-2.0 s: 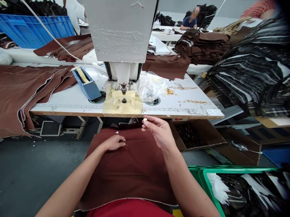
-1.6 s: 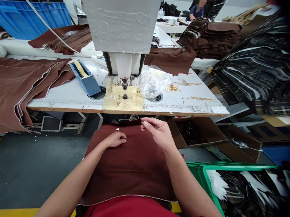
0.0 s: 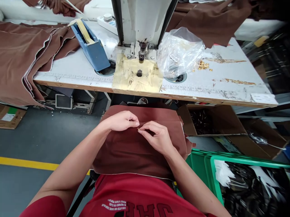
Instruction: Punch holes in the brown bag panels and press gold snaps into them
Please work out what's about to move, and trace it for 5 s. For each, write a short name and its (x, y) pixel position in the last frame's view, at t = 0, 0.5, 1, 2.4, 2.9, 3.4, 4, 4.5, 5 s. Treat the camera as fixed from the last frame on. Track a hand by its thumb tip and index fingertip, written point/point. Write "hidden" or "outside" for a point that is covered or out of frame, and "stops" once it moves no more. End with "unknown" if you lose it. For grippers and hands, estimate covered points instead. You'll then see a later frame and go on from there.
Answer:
brown bag panel: (138, 143) (139, 141) (140, 138) (137, 196) (140, 204) (138, 198) (138, 193) (120, 154) (128, 140)
gold snap: (139, 129) (139, 130) hidden (137, 150) (140, 154) (138, 152) (138, 150) (116, 123) hidden
left hand: (140, 125)/(136, 130) (141, 131)/(138, 131) (135, 141)/(138, 141) (139, 160)/(138, 135) (140, 160)/(140, 137) (135, 158)/(138, 136) (138, 155)/(139, 133) (118, 127)/(113, 125) (123, 120)/(126, 124)
right hand: (141, 131)/(140, 131) (140, 130)/(141, 128) (144, 142)/(141, 141) (142, 154)/(137, 140) (144, 161)/(139, 143) (147, 156)/(138, 141) (142, 154)/(137, 136) (135, 131)/(134, 120) (127, 129)/(137, 111)

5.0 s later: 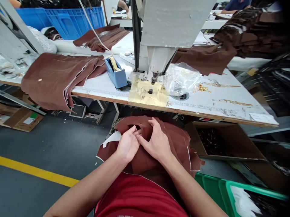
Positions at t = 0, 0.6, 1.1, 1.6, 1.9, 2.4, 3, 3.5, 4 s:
brown bag panel: (140, 145) (153, 133) (154, 108) (154, 108) (153, 107) (132, 123) (129, 121) (131, 121) (127, 126)
gold snap: hidden hidden hidden hidden (153, 88) (121, 115) (121, 118) (123, 118) (120, 113)
left hand: (137, 126)/(140, 130) (151, 112)/(152, 116) (149, 88)/(146, 93) (148, 89)/(147, 94) (148, 92)/(148, 93) (123, 115)/(125, 117) (121, 117)/(125, 118) (122, 116)/(123, 119) (118, 112)/(122, 117)
right hand: (140, 135)/(148, 121) (161, 115)/(159, 114) (156, 87)/(154, 92) (156, 88)/(154, 94) (157, 91)/(154, 92) (124, 71)/(124, 71) (119, 67)/(120, 68) (119, 72)/(120, 76) unknown

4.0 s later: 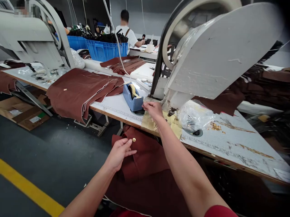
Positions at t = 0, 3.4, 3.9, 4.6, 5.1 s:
brown bag panel: (140, 157) hidden (114, 101) stops
brown bag panel: (145, 196) (145, 196) (145, 196) (145, 196) (149, 186)

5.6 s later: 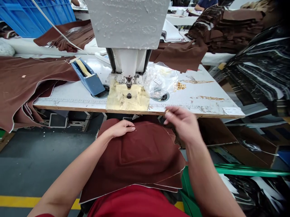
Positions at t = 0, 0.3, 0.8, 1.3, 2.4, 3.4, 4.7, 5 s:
brown bag panel: (136, 157) (129, 165) (130, 167) (128, 164) (135, 144) hidden outside outside
gold snap: (167, 112) (140, 136) (139, 138) (137, 141) (141, 159) (130, 165) (130, 161) (130, 158)
left hand: (138, 129)/(135, 133) (138, 133)/(135, 139) (138, 136)/(136, 142) (138, 141)/(136, 142) (132, 166)/(139, 162) (129, 167)/(135, 148) (128, 166)/(132, 147) (124, 162)/(126, 152)
right hand: (168, 111)/(166, 109) (141, 138)/(138, 133) (139, 141)/(138, 136) (138, 141)/(138, 140) (147, 161)/(142, 161) (133, 172)/(128, 153) (134, 166)/(129, 151) (135, 159)/(129, 145)

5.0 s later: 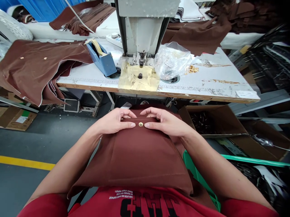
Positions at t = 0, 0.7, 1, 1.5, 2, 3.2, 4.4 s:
brown bag panel: (138, 156) (133, 130) (136, 130) (141, 116) (148, 105) (145, 106) (132, 115)
gold snap: (141, 124) (134, 113) (132, 110) hidden hidden (142, 73) (117, 106)
right hand: (146, 124)/(140, 115) (120, 116)/(130, 98) (139, 116)/(141, 104) (148, 93)/(146, 94) (145, 70)/(144, 75) (145, 74)/(142, 77) (105, 52)/(108, 56)

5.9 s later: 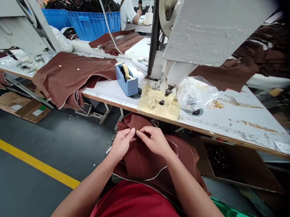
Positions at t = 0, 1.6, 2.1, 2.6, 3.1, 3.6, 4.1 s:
brown bag panel: (143, 151) (44, 51) (64, 62) stops
small piece of masking tape: (137, 131) hidden (50, 47) (50, 47) (50, 47) (50, 47) hidden
left hand: (136, 129)/(138, 138) outside unknown
right hand: (138, 132)/(138, 136) (188, 106)/(189, 107) (194, 95)/(192, 93) (164, 97)/(167, 93) (167, 97)/(169, 94) (171, 98)/(174, 95) (225, 106)/(224, 103)

